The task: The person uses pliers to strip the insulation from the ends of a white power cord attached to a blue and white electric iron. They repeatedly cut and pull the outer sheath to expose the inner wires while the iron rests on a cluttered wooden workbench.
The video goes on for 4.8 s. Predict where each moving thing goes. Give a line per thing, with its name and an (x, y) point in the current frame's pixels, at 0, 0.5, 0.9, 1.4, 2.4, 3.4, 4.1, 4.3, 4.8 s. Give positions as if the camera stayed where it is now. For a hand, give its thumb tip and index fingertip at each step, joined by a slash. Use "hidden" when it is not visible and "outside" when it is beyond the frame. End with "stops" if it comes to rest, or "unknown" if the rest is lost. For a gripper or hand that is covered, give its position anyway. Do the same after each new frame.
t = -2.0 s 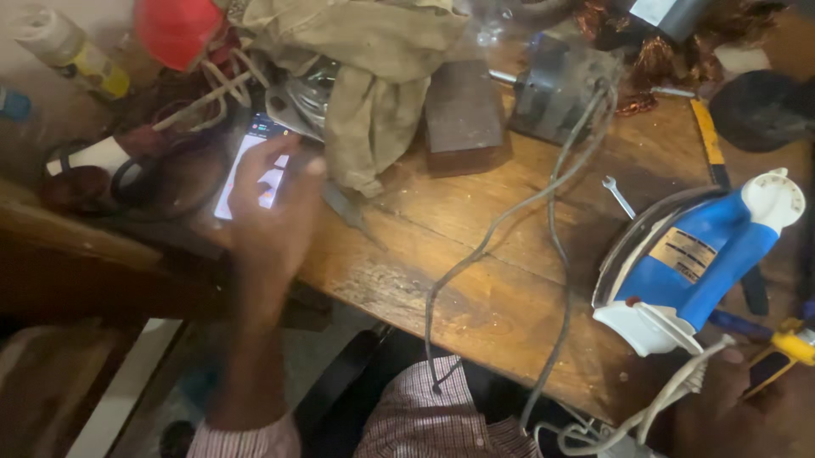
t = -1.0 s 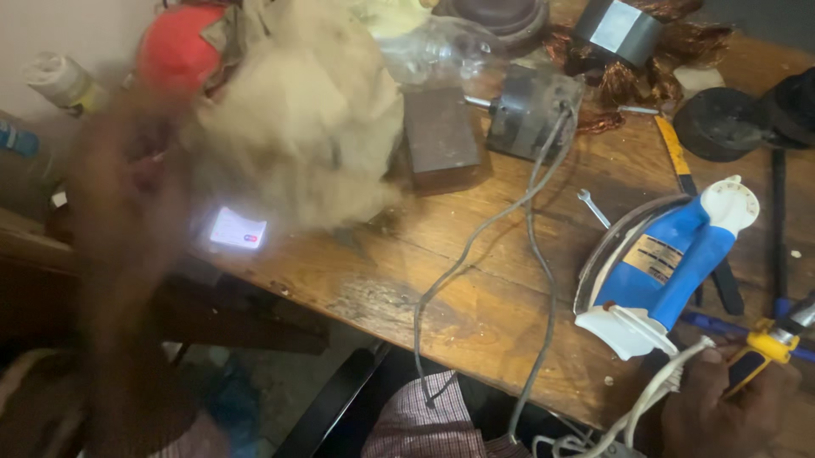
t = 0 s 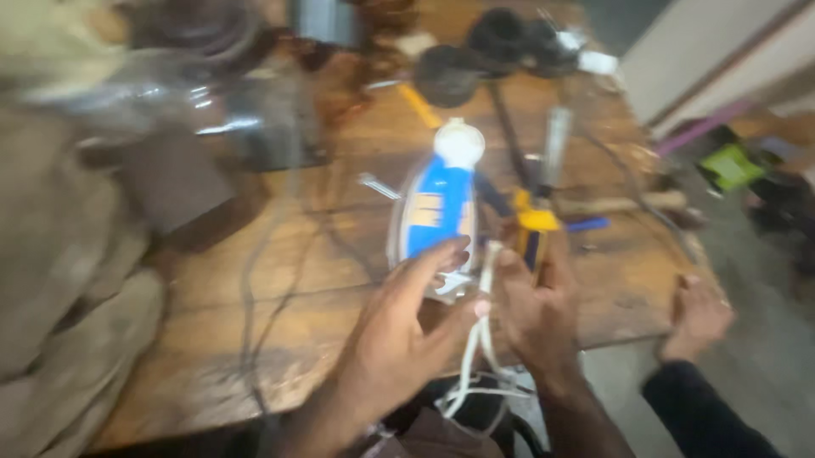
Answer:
yellow and blue pliers: (537, 219) (588, 262) (617, 255) (580, 206) (546, 231) (532, 253) (541, 257) (537, 263) (531, 261)
white power cord: (474, 343) (493, 326) (525, 347) (502, 329) (499, 306) (502, 285) (504, 294) (506, 294) (511, 294)
left hand: (479, 305)/(461, 247) (510, 270)/(517, 251) (543, 287)/(551, 265) (508, 241)/(510, 212) (512, 163)/(519, 145) (516, 169)/(517, 161) (524, 183)/(527, 167) (525, 186)/(526, 176) (523, 190)/(518, 181)
right hand: (514, 258)/(515, 234) (542, 297)/(545, 288) (569, 290)/(579, 266) (545, 247)/(543, 248) (538, 276)/(533, 257) (523, 296)/(529, 287) (533, 310)/(532, 299) (527, 308)/(523, 286) (519, 302)/(514, 284)

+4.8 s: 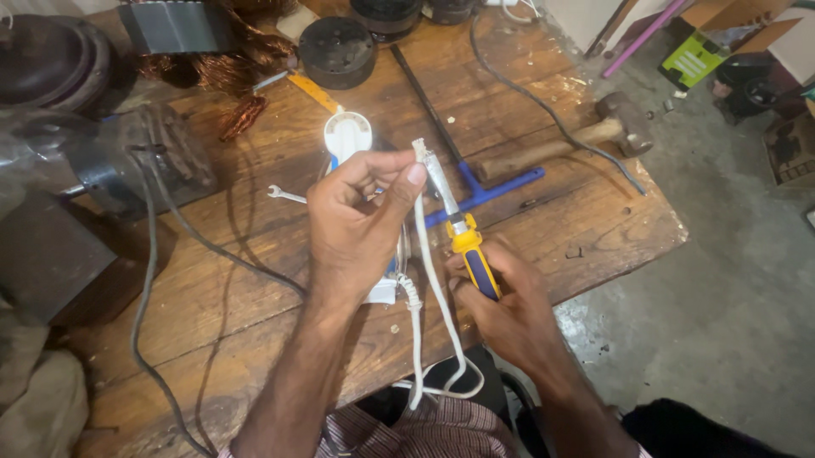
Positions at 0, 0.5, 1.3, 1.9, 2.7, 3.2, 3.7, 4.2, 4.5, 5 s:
yellow and blue pliers: (465, 237) (470, 234) (516, 201) (468, 239) (473, 252) (473, 256) (468, 192) (452, 167) (443, 120) (466, 125)
white power cord: (436, 288) (440, 295) (410, 334) (428, 337) (434, 343) (436, 342) (433, 318) (402, 314) (395, 281) (401, 282)
left hand: (420, 173)/(418, 162) (422, 171)/(420, 161) (424, 184)/(419, 216) (440, 204)/(434, 168) (454, 236)/(455, 212) (458, 234)/(459, 217) (447, 172)/(435, 155) (466, 194)/(414, 136) (463, 137)/(421, 134) (411, 94)/(402, 111)
right hand: (461, 283)/(452, 266) (464, 279)/(474, 268) (500, 251)/(483, 249) (449, 285)/(439, 257) (442, 290)/(453, 285) (448, 292)/(448, 276) (435, 236)/(438, 207) (432, 210)/(429, 217) (431, 174)/(434, 176) (447, 163)/(444, 169)

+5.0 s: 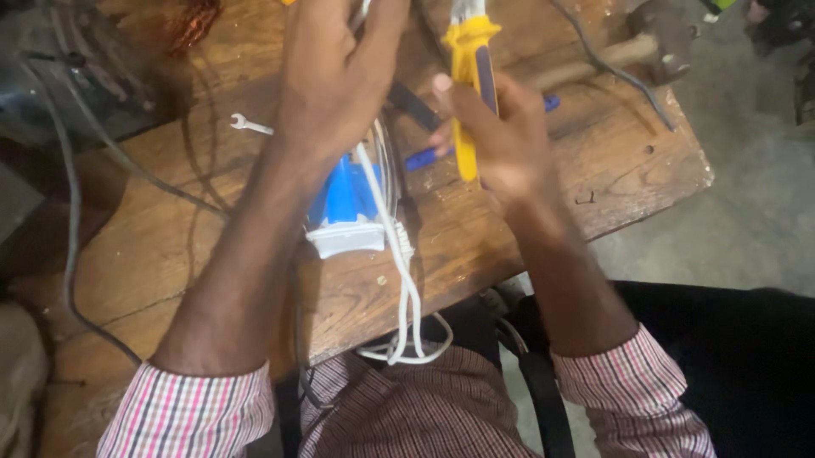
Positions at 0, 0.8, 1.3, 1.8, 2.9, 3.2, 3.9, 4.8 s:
yellow and blue pliers: (470, 36) (437, 54) (440, 60) (449, 57) outside outside outside (670, 274)
white power cord: (388, 229) (387, 227) (387, 221) (384, 216) (387, 221) (385, 219) (389, 226) (383, 209)
left hand: outside/(389, 13) (402, 4)/outside outside/(388, 23) outside/(401, 1) (426, 27)/(414, 25) (421, 36)/(416, 23) (414, 22)/outside (415, 21)/(415, 7)
right hand: (445, 86)/(441, 95) (408, 102)/(409, 127) (469, 95)/(435, 100) (438, 106)/(435, 122) (443, 32)/(437, 16) (439, 29)/(439, 25) (422, 42)/(426, 40) (542, 219)/(567, 181)

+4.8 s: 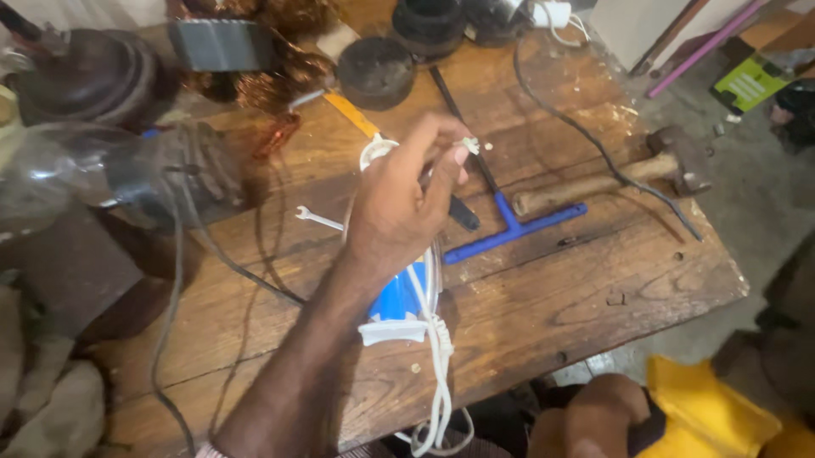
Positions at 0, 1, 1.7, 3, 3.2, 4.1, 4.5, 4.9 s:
yellow and blue pliers: (700, 407) (468, 108) (496, 106) (477, 110) (486, 110) stops
white power cord: (424, 303) (429, 287) (430, 293) (432, 295) (433, 295) (432, 298) stops
left hand: (461, 151)/(462, 139) (431, 109)/(431, 104) (442, 132)/(438, 126) (432, 133)/(435, 126) (446, 134)/(441, 120) (450, 139)/(434, 141) (432, 129)/(428, 133) (428, 120)/(427, 121)
right hand: (575, 338)/(597, 303) (451, 151)/(439, 138) (463, 146)/(460, 140) (450, 151)/(448, 147) stops

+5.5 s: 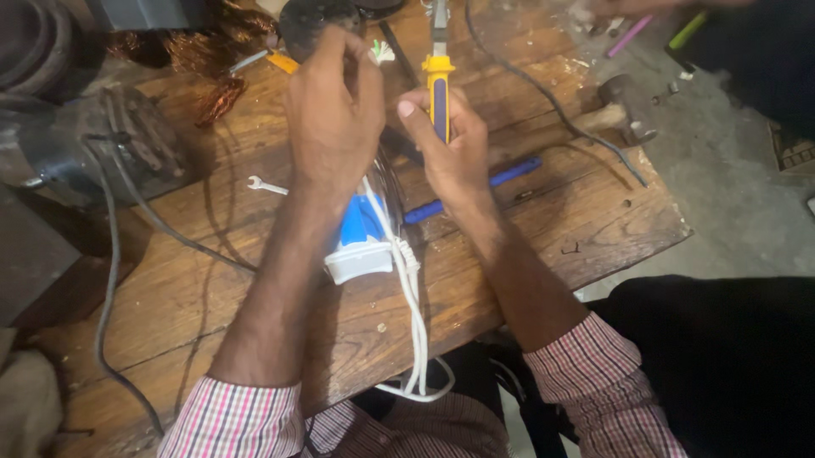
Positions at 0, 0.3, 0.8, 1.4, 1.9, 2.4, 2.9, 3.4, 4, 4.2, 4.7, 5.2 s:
yellow and blue pliers: (438, 66) (439, 61) (448, 53) (415, 88) (412, 102) (405, 124) (400, 123) (397, 114) (413, 92) (420, 98) (426, 89) (434, 78)
white power cord: (396, 252) (396, 255) (415, 321) (391, 237) (391, 242) stops
left hand: (365, 54)/(362, 55) (401, 88)/(386, 86) (508, 248)/(529, 230) (362, 32)/(359, 32) (355, 40)/(354, 22) (348, 35)/(329, 7) (346, 34)/(331, 11) (346, 21)/(329, 3) (414, 11)/(388, 6) (431, 61)/(379, 29) (398, 46)/(370, 35) (378, 37)/(377, 28)
right hand: (405, 107)/(404, 103) (413, 98)/(406, 88) (406, 66)/(404, 50) (406, 143)/(397, 137) (413, 156)/(399, 144) (408, 175)/(397, 153) (404, 178)/(396, 167) (394, 167)/(425, 129) (398, 126)/(410, 120) (404, 132)/(408, 123) (410, 123)/(429, 107) (420, 114)/(410, 103)

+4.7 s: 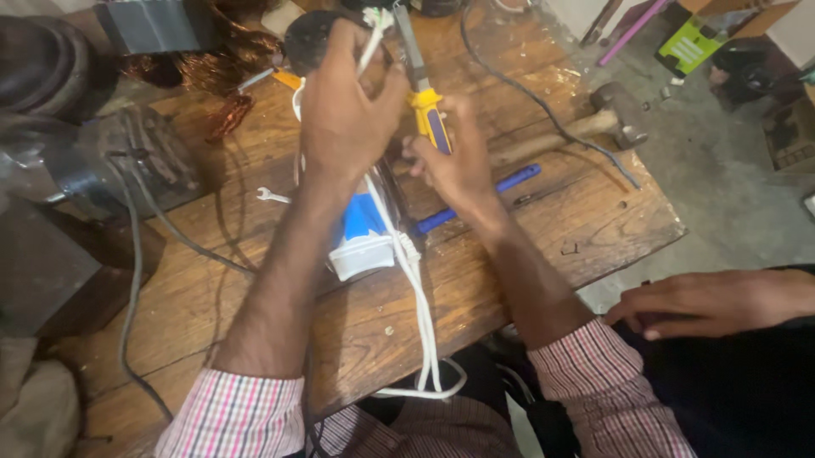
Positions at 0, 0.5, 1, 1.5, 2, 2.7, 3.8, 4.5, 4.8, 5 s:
yellow and blue pliers: (425, 100) (432, 90) (419, 103) (418, 102) (413, 106) (403, 114) (439, 98) (413, 118) (425, 108) (435, 105)
left hand: (398, 62)/(372, 52) (380, 54)/(378, 46) (392, 61)/(387, 42) (400, 70)/(395, 51) (384, 55)/(384, 60) (385, 63)/(375, 56) (419, 78)/(376, 114) (387, 54)/(383, 32) (386, 58)/(390, 51) (372, 51)/(390, 64)
right hand: (411, 133)/(428, 117) (420, 125)/(411, 115) (408, 137)/(401, 131) (400, 131)/(395, 134) (417, 131)/(401, 136) (390, 143)/(379, 137) (421, 120)/(417, 124) (408, 159)/(415, 129) (417, 147)/(417, 126) (435, 135)/(421, 132)

